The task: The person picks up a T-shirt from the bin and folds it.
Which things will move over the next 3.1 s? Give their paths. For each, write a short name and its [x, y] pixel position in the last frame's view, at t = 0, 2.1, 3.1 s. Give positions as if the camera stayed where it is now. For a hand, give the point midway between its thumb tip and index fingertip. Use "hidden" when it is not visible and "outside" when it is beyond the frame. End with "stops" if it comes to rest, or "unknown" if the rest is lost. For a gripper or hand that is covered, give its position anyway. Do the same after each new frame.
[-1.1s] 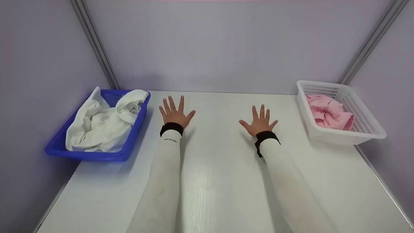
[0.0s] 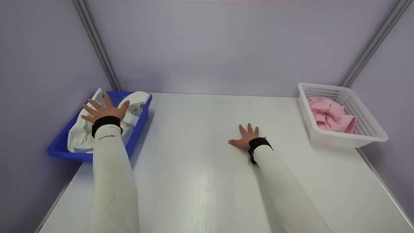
left hand: [115, 96] [107, 120] unknown

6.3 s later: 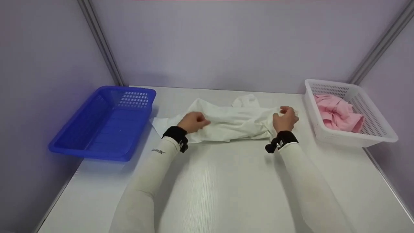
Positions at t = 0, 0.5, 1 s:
white printed T-shirt: [230, 122] [227, 120] [234, 112]
left hand: [202, 121] [186, 124] [184, 90]
right hand: [276, 112] [265, 135] [292, 96]

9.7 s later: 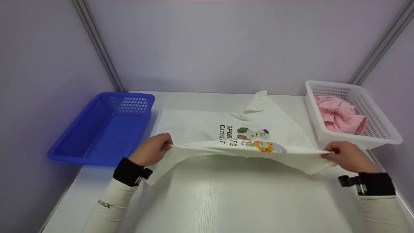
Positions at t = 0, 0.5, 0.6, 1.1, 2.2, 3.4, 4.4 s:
white printed T-shirt: [234, 139] [235, 133] [235, 133] [237, 130] [235, 154] [235, 141] [235, 144]
left hand: [170, 145] [178, 118] [179, 118] [188, 107] [177, 150] [182, 126] [165, 158]
right hand: [320, 155] [271, 146] [265, 152] [255, 136] unknown

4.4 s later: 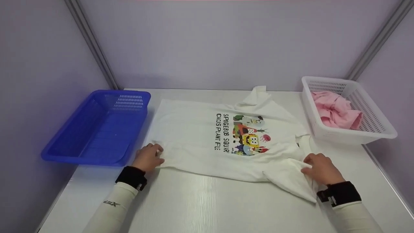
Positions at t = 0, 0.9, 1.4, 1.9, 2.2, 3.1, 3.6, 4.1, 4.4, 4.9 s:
left hand: [162, 156] [157, 149] [153, 147] [155, 144] [146, 144] [136, 160] [152, 130] [150, 137] [145, 143] [141, 144]
right hand: [303, 165] [297, 157] [293, 160] [291, 159] [308, 161] [313, 172] [287, 113] [308, 139] [311, 164] [312, 156]

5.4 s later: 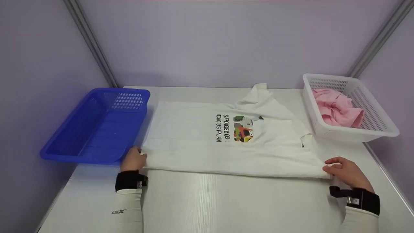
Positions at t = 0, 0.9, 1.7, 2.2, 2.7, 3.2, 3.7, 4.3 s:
left hand: [142, 153] [148, 140] [160, 149] [164, 140] [167, 151] [166, 154] [167, 154] [169, 117]

